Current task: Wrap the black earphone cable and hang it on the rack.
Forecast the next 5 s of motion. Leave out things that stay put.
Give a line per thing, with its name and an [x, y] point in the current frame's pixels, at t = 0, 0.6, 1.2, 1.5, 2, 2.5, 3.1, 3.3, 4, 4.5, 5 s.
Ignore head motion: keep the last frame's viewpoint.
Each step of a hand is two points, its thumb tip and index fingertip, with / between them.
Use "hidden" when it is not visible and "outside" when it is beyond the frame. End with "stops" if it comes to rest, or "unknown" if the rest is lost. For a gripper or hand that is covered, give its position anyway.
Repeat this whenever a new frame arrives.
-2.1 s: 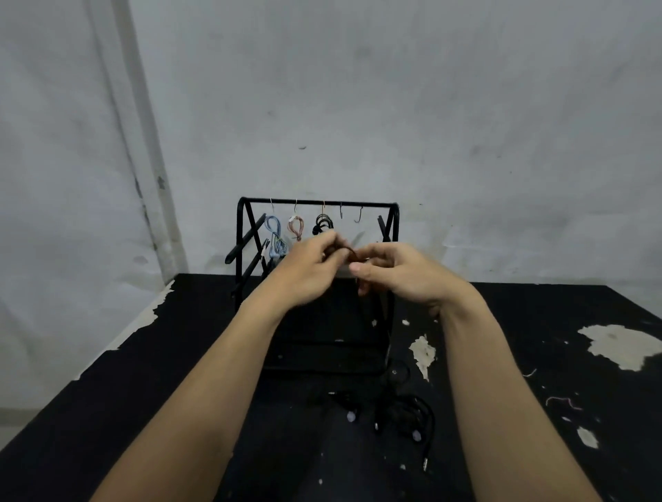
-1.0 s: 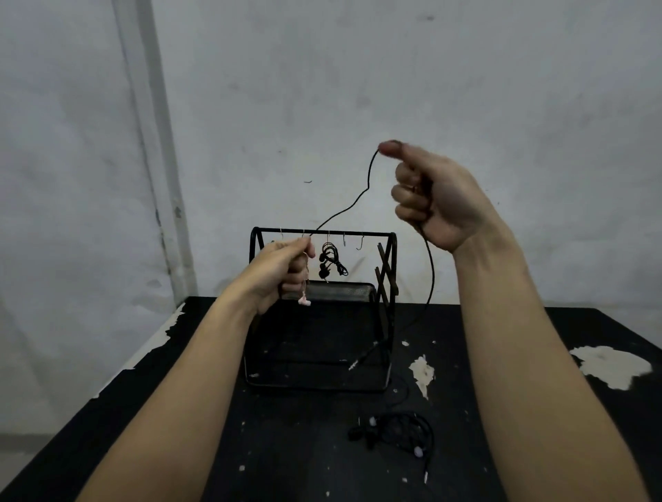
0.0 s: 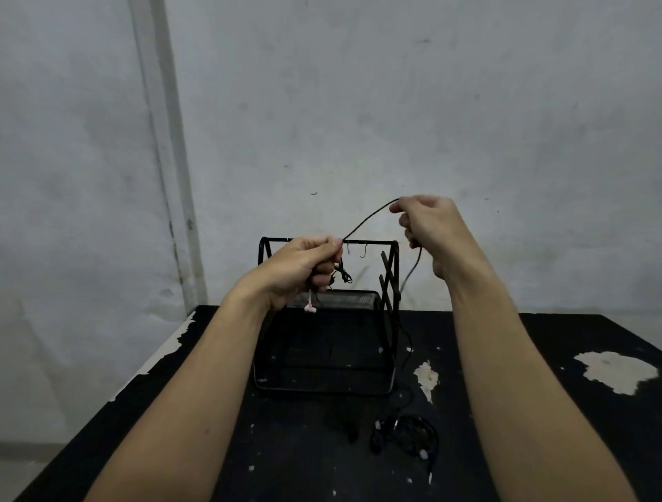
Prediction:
black earphone cable: [364, 220] [359, 235] [344, 232] [337, 235] [328, 252] [345, 251] [333, 253] [322, 272] [304, 274] [320, 288] [319, 275]
left hand: [342, 241]/[336, 260] [345, 249]/[343, 273] [339, 239]/[331, 262] [332, 227]/[326, 249] [332, 234]/[323, 256] [338, 264]/[328, 287] [333, 246]/[326, 270] [325, 230]/[327, 246] [306, 231]/[324, 233] [335, 260]/[346, 276] [331, 250]/[326, 272]
right hand: [399, 201]/[390, 206] [391, 198]/[379, 209] [364, 205]/[359, 218] [340, 238]/[327, 234] [334, 238]/[331, 248] [386, 189]/[378, 196] [337, 232]/[334, 247] [329, 241]/[327, 252] [308, 317]/[307, 335] [340, 264]/[347, 281] [326, 239]/[326, 247]

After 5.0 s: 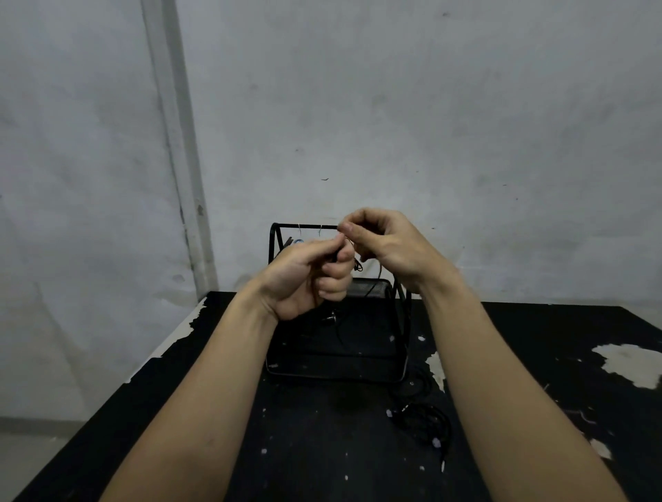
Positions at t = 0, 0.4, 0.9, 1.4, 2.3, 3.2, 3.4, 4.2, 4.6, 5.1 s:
black earphone cable: [333, 261] [325, 278] [309, 263] [344, 263] [315, 265] [325, 268] [314, 258] [331, 272] [316, 255] [337, 286]
left hand: [347, 236]/[341, 258] [328, 224]/[338, 232] [315, 224]/[335, 230] [349, 242]/[360, 275] [321, 236]/[334, 247] [319, 218]/[328, 223] [313, 222]/[325, 229] [350, 237]/[341, 258] [314, 215]/[324, 224] [351, 258]/[352, 285]
right hand: [341, 225]/[341, 233] [323, 263]/[314, 269] [325, 305]/[323, 326] [360, 209]/[355, 233] [342, 289]/[345, 309] [324, 289]/[320, 303] [325, 306]/[323, 325] [342, 240]/[339, 250] [323, 299]/[320, 315] [346, 268]/[349, 273]

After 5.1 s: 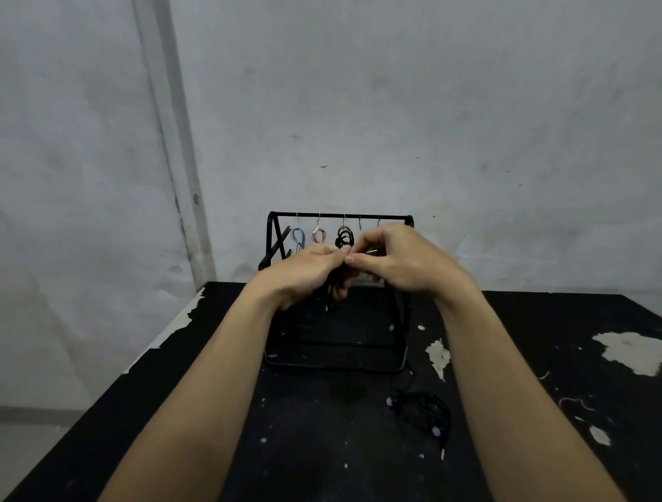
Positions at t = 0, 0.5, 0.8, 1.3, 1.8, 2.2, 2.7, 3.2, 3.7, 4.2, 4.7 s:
black earphone cable: [336, 274] [333, 262] [332, 259] [345, 263] [332, 254] [347, 258] [344, 257] [351, 255] [356, 264] [345, 262] [346, 258]
left hand: [350, 245]/[351, 274] [346, 237]/[336, 269] [345, 241]/[334, 264] [346, 239]/[326, 261] [328, 234]/[312, 254] [343, 231]/[323, 255] [342, 233]/[323, 260] [348, 228]/[344, 249] [343, 266]/[350, 258] [329, 259]/[328, 254] [342, 259]/[339, 255]
right hand: [345, 256]/[348, 261] [339, 252]/[330, 245] [340, 244]/[329, 240] [340, 239]/[334, 242] [337, 253]/[321, 255] [344, 240]/[345, 263] [340, 241]/[341, 266] [351, 236]/[342, 252] [363, 251]/[355, 256] [357, 265]/[366, 254] [356, 253]/[355, 245]

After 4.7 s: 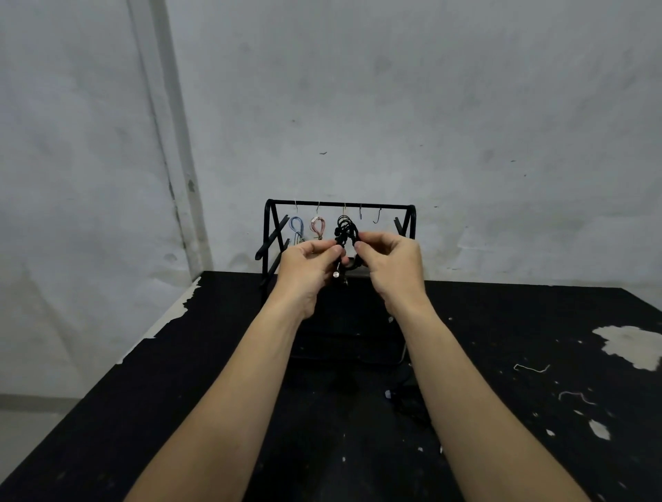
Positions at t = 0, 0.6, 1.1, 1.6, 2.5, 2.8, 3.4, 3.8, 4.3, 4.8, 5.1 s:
black earphone cable: [346, 248] [346, 247] [345, 249] [340, 248] [348, 245] [349, 245] [358, 251] [423, 255] [503, 318] [486, 307] [462, 290]
yellow twist tie: [532, 368] [532, 368] [532, 368] [532, 368] [532, 368] [532, 368] [532, 368] [532, 368] [527, 356] [523, 345] [506, 253]
left hand: [342, 250]/[340, 245] [344, 250]/[349, 239] [344, 254]/[351, 247] [340, 250]/[345, 247] [346, 246]/[350, 243] [348, 248]/[353, 246] [357, 254]/[360, 248] [418, 255]/[420, 253] [499, 314]/[502, 314] [484, 303]/[487, 304] [461, 288]/[461, 287]
right hand: [356, 243]/[356, 235] [356, 246]/[346, 238] [352, 252]/[343, 246] [356, 241]/[353, 233] [347, 241]/[347, 242] [355, 243]/[349, 245] [367, 251]/[360, 250] [465, 272]/[451, 245] [532, 367]/[531, 352] [530, 365]/[535, 357] [519, 257]/[511, 260]

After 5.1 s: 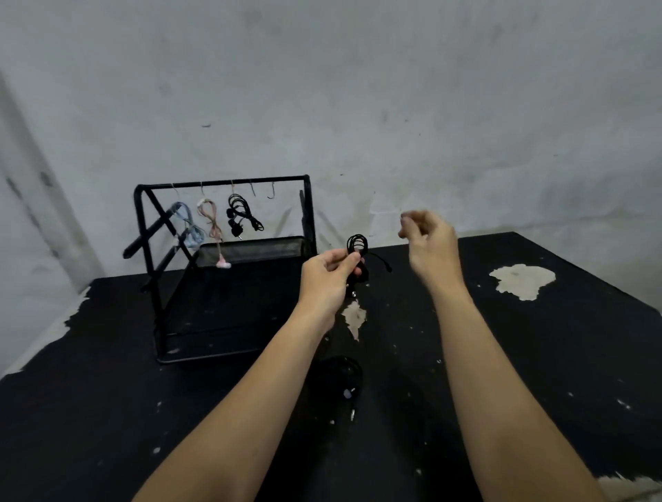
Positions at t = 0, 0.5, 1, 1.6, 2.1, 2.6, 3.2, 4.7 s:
black earphone cable: [358, 257] [281, 247] [278, 257] [288, 267] [282, 268] [260, 254] stops
yellow twist tie: [391, 213] [287, 236] [272, 252] [284, 268] [280, 269] [260, 259] stops
left hand: [356, 255]/[357, 253] [281, 252]/[284, 244] [280, 259]/[281, 253] [290, 276]/[290, 263] [280, 273]/[284, 262] [261, 256]/[260, 253] stops
right hand: [405, 215]/[399, 219] [294, 239]/[287, 244] [280, 253]/[278, 258] [287, 262]/[295, 269] [283, 263]/[285, 269] [264, 251]/[270, 254] [265, 249]/[271, 252] [256, 259]/[249, 264]

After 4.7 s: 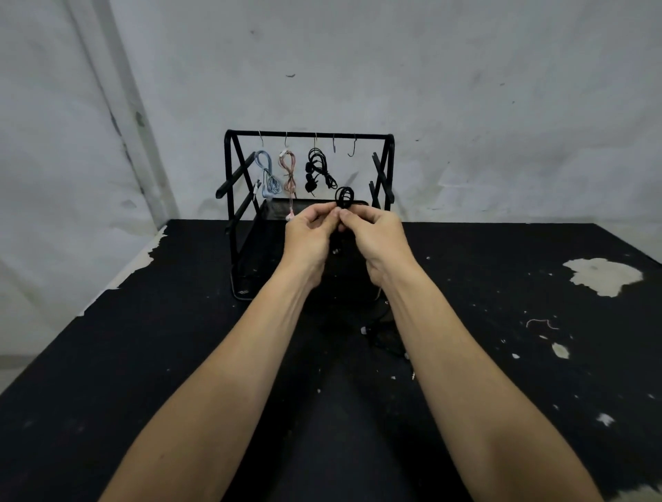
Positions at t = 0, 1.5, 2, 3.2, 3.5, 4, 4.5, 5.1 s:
left hand: [338, 214]/[340, 207] [348, 204]/[340, 195] [350, 209]/[333, 205] [336, 219]/[344, 219] [333, 213]/[336, 210] [331, 218]/[339, 216] [340, 212]/[340, 204] [346, 217]/[347, 210]
right hand: [340, 213]/[333, 217] [344, 195]/[340, 205] [344, 201]/[346, 208] [331, 201]/[337, 213] [334, 215]/[324, 212] [327, 207]/[321, 217] [347, 209]/[331, 206] [352, 217]/[349, 212]

